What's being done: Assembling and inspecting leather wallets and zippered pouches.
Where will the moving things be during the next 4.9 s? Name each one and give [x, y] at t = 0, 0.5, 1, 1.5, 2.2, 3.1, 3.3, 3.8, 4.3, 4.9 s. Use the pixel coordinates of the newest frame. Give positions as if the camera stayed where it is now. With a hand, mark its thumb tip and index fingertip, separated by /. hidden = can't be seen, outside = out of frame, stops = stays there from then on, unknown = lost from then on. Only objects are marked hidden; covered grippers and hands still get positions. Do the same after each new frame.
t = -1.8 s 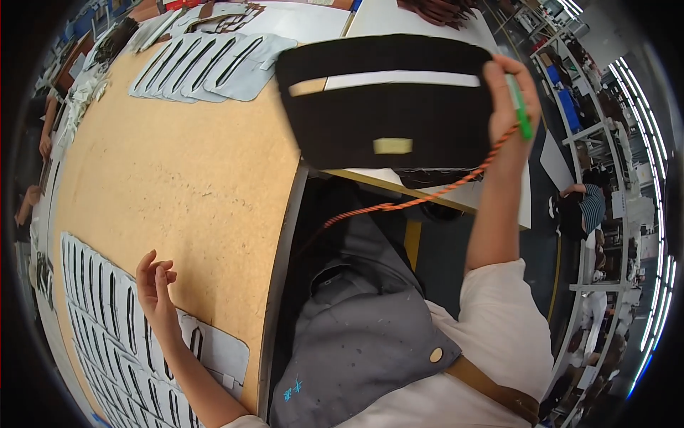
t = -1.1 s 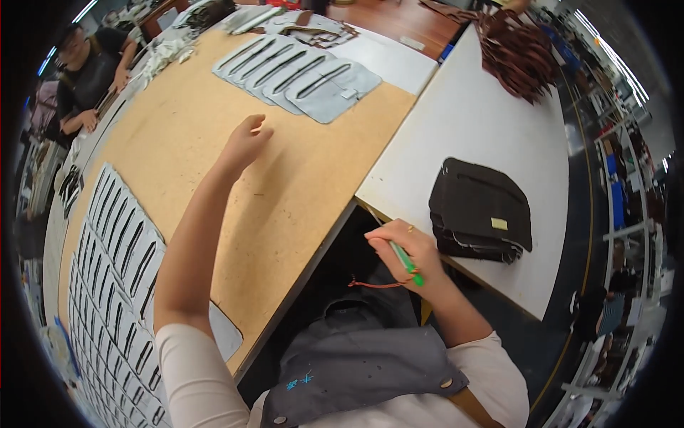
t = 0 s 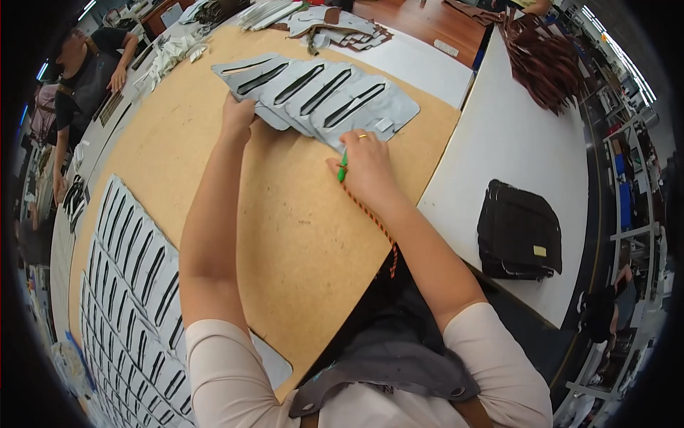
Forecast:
green-handled awl with orange cord: [344, 163] [347, 315] [445, 281] [418, 254] [343, 248] [395, 307] [384, 302] [388, 288] [378, 298] [388, 274]
slotted black panel with grey backing: [369, 112] [309, 249] [298, 243] [289, 338] stops
slotted black panel with grey backing: [326, 96] [283, 225] stops
fanned bunch of grey slotted panels: [267, 81] [212, 233] stops
left hand: [252, 102]/[248, 87] [245, 215]/[229, 192] [300, 251]/[299, 237] [301, 356]/[305, 341] [319, 321]/[323, 307] [316, 321]/[325, 304] [317, 322]/[326, 307] [320, 321]/[326, 300] stops
right hand: [330, 165]/[343, 144] [324, 310]/[316, 291] [419, 265]/[415, 244] [387, 257]/[377, 250] [329, 267]/[330, 275] [365, 313]/[364, 310] [359, 307]/[356, 303] [358, 303]/[352, 295] [351, 301]/[346, 298] [357, 285]/[350, 282]

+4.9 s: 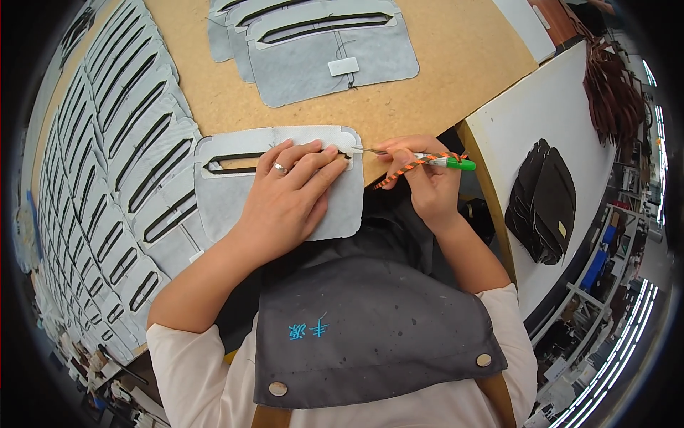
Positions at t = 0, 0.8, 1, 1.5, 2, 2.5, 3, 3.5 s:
green-handled awl with orange cord: [433, 159] [431, 137] [411, 131] [397, 219] [404, 206] [389, 208] [473, 172] [444, 162]
slotted black panel with grey backing: [280, 184] [280, 185] [280, 185] [280, 185] [279, 185] [285, 177] [297, 169] [271, 131]
left hand: [316, 190]/[341, 161] [313, 181]/[330, 158] [312, 191]/[335, 173] [307, 190]/[334, 172] [307, 192]/[341, 161] [275, 148]/[285, 111] [286, 140]/[273, 132] [247, 166]/[259, 164]
right hand: [389, 157]/[383, 151] [398, 139]/[389, 140] [376, 141]/[370, 148] [368, 199]/[373, 194] [371, 189]/[377, 182] [367, 186]/[372, 183] [446, 152]/[449, 142] [418, 141]/[419, 121]

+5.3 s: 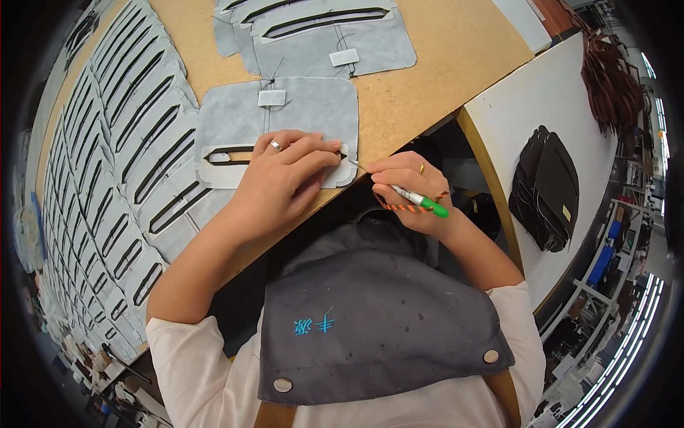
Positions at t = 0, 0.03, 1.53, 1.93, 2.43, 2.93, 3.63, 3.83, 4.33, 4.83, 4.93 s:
green-handled awl with orange cord: [411, 196] [411, 193] [432, 158] [402, 201] [455, 155] [418, 110] [429, 103] [434, 102] [419, 110] [400, 122] [399, 123]
slotted black panel with grey backing: [278, 133] [278, 133] [281, 139] [277, 141] [290, 145] [296, 122] [318, 113] [324, 106] [307, 105] [290, 100] [289, 101]
left hand: [311, 178]/[331, 163] [313, 179]/[332, 164] [316, 186]/[342, 159] [307, 168]/[320, 127] [220, 183]/[221, 121] [214, 101]/[218, 80] [231, 91]/[235, 72] [235, 88]/[236, 68] [229, 83]/[234, 80] [212, 81]/[215, 82] [210, 82]/[213, 83]
right hand: [373, 189]/[377, 181] [374, 188]/[377, 180] [398, 148]/[393, 146] [370, 185]/[370, 170] [400, 137]/[410, 130] [390, 86]/[389, 92] [400, 77]/[400, 87] [402, 78]/[403, 86] [391, 88]/[385, 88] [372, 99]/[369, 103] [372, 99]/[369, 103]

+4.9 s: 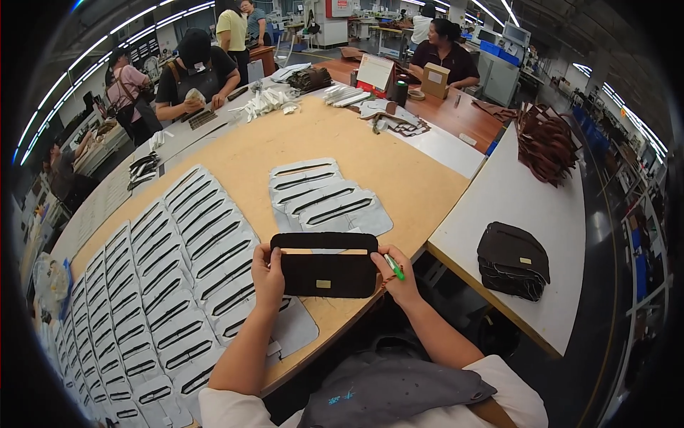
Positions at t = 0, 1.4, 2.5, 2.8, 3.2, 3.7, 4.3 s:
green-handled awl with orange cord: [392, 264] [585, 289] [410, 263] [392, 251] [388, 254] [419, 276] [401, 282]
slotted black panel with grey backing: [324, 265] [516, 256] stops
slotted black panel with grey backing: [344, 216] [344, 216] [328, 293] [327, 300] stops
left hand: [276, 249]/[277, 250] [336, 258]/[340, 243] [332, 308]/[344, 297] [346, 302]/[354, 287] [347, 305]/[358, 291] [343, 304]/[356, 288] [346, 306]/[360, 282]
right hand: [373, 254]/[372, 258] [579, 254]/[570, 250] [387, 269]/[385, 265] [374, 257]/[374, 268] [370, 272]/[375, 274] [392, 286]/[392, 278] [377, 286]/[377, 281]

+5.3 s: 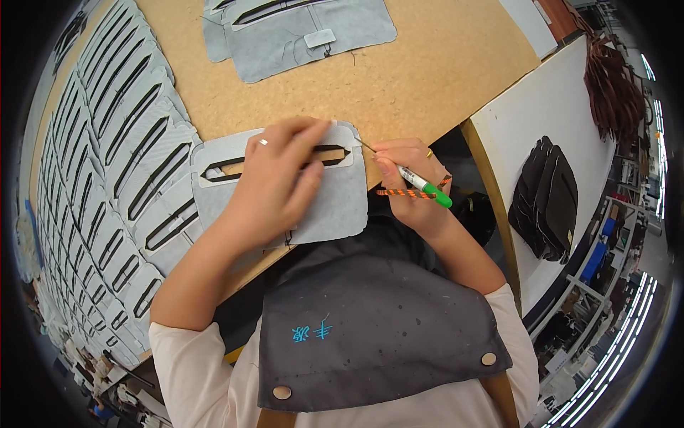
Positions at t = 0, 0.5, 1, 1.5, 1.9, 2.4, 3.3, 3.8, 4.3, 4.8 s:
green-handled awl with orange cord: [415, 179] [507, 160] [417, 127] [387, 111] [391, 225] [399, 195] [405, 191] [401, 176] [413, 168] [370, 196]
slotted black panel with grey backing: [281, 183] [277, 99] [263, 133] stops
left hand: [305, 172]/[325, 130] [223, 103]/[227, 105] [237, 181]/[255, 213] [305, 185]/[315, 171] [300, 184]/[315, 168] [300, 182]/[321, 169] [303, 187]/[326, 164] [301, 188]/[326, 165] [301, 187]/[328, 158] [289, 169]/[298, 135]
right hand: [378, 159]/[380, 156] [483, 136]/[463, 130] [375, 126]/[363, 137] [351, 117]/[351, 136] [356, 205]/[365, 201] [360, 188]/[364, 182] [360, 179]/[363, 174] [358, 164]/[361, 163] [370, 159]/[372, 157] [342, 189]/[342, 159]

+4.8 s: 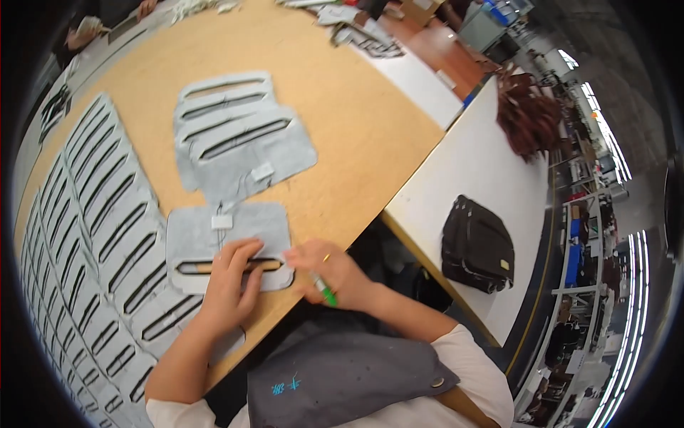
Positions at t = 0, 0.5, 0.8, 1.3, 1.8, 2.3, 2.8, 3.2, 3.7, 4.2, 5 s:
green-handled awl with orange cord: [322, 287] [328, 299] [367, 274] [342, 218] [354, 211] [354, 210] [361, 212] [361, 210] [370, 229] [357, 265] [337, 296]
slotted black panel with grey backing: [229, 248] [257, 256] [269, 263] [264, 245] [264, 239] [263, 241] [266, 242] [267, 241] [234, 214] [235, 266] [234, 267]
left hand: [255, 274]/[258, 247] [254, 303]/[252, 268] [222, 294]/[222, 262] [193, 235]/[195, 230] [189, 220]/[191, 225] [192, 219]/[193, 226] [196, 220]/[195, 229] [197, 219]/[195, 228] [136, 224]/[143, 221] [262, 303]/[267, 291] [271, 307]/[278, 299]
right hand: [299, 285]/[294, 262] [313, 294]/[310, 284] [334, 262]/[342, 257] [319, 212]/[319, 210] [325, 197]/[320, 203] [328, 196]/[324, 203] [333, 194]/[328, 203] [333, 193]/[329, 201] [330, 211]/[328, 203] [319, 271]/[312, 262] [297, 294]/[321, 295]

